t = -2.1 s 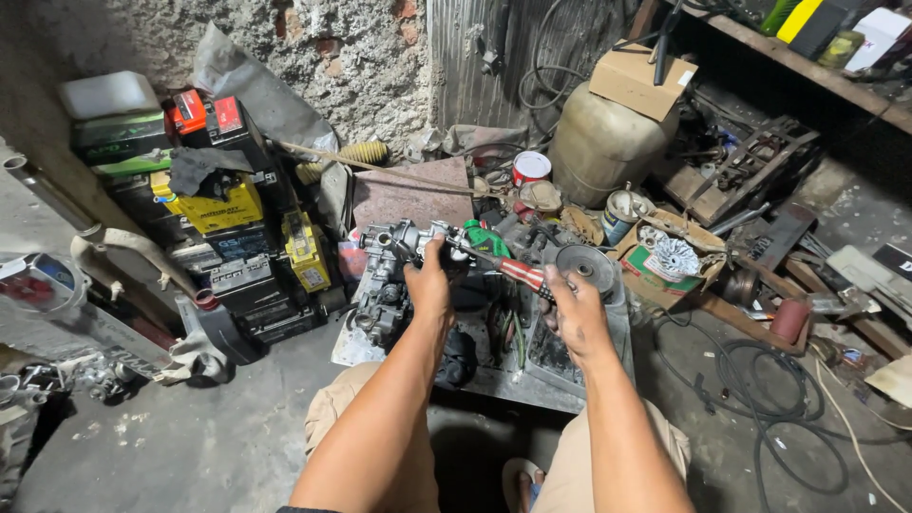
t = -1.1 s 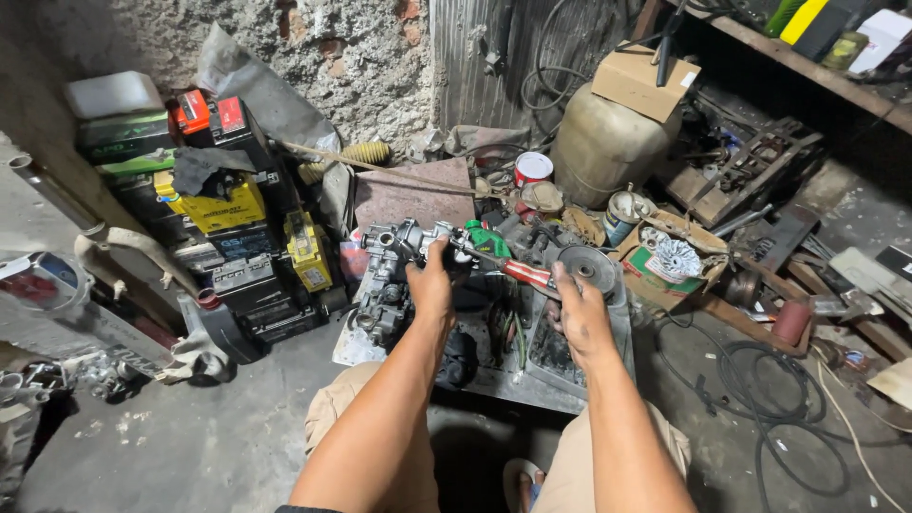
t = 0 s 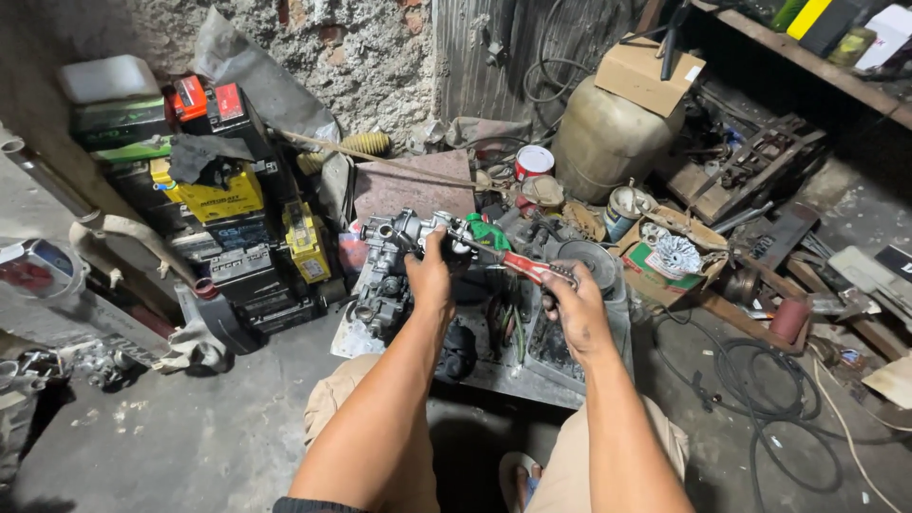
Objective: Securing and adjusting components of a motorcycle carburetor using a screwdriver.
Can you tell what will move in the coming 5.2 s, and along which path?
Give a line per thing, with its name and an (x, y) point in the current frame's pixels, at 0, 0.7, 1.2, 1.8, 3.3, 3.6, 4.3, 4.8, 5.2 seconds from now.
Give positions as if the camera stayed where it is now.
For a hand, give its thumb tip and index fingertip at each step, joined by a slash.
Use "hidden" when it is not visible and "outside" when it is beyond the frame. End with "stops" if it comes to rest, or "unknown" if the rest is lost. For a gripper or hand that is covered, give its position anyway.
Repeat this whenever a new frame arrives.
left hand: (436, 232)/(420, 253) (436, 233)/(420, 254) (435, 235)/(419, 256) (435, 234)/(418, 256) (437, 232)/(419, 252) (436, 229)/(415, 255) (434, 230)/(410, 251) (438, 225)/(413, 249) (428, 229)/(402, 252)
right hand: (544, 270)/(548, 271) (557, 264)/(549, 288) (554, 264)/(545, 282) (547, 273)/(546, 274) (560, 262)/(552, 288) (554, 268)/(548, 277) (561, 261)/(542, 302) (561, 264)/(541, 300) (546, 268)/(537, 288)

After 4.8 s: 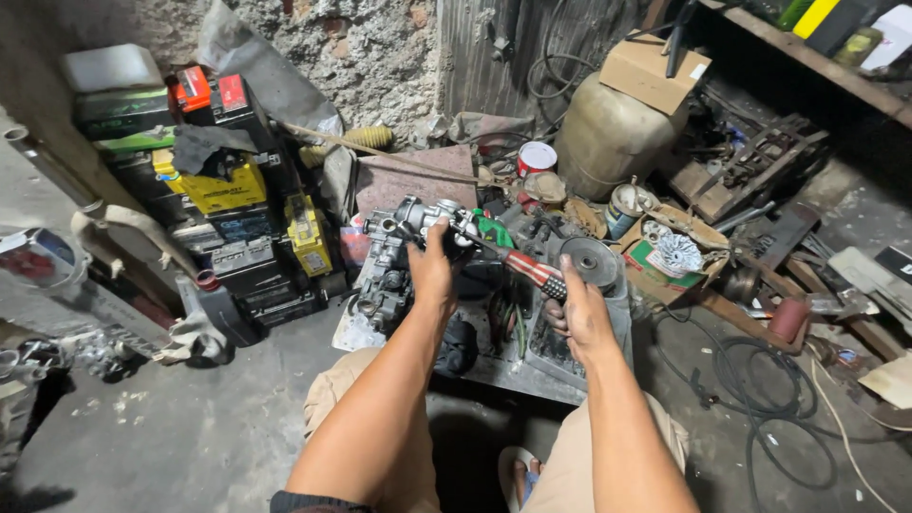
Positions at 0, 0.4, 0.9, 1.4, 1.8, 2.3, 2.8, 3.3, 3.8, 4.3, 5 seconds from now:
right hand: (565, 260)/(544, 296) (550, 264)/(540, 283) (550, 268)/(548, 273) (560, 262)/(551, 280) (555, 263)/(553, 276) (564, 259)/(554, 286) (561, 256)/(548, 276) (581, 253)/(551, 284) (555, 262)/(543, 275) (525, 283)/(542, 265) (537, 274)/(554, 252)

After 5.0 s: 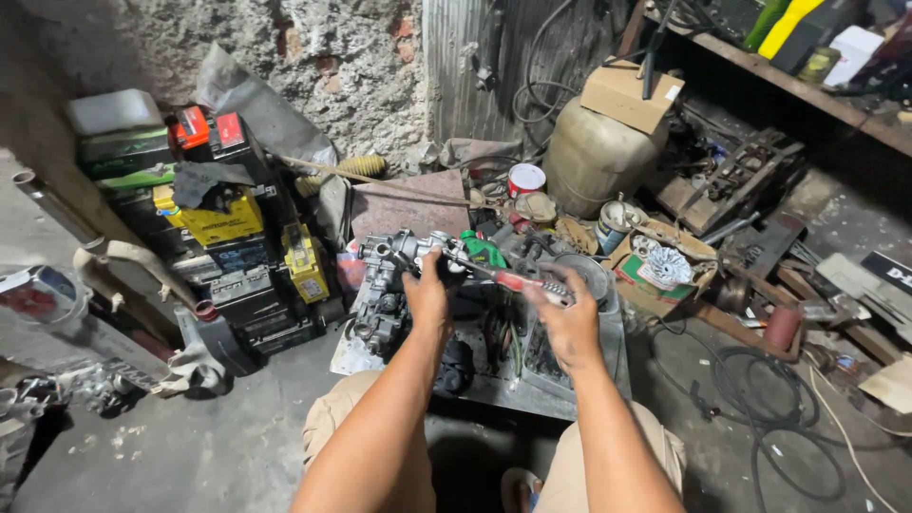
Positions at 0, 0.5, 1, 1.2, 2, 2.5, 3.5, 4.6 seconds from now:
right hand: (525, 289)/(541, 267) (524, 295)/(534, 281) (546, 270)/(538, 286) (535, 282)/(539, 271) (531, 284)/(532, 280) (541, 281)/(537, 277) (538, 284)/(543, 268) (541, 280)/(545, 274)

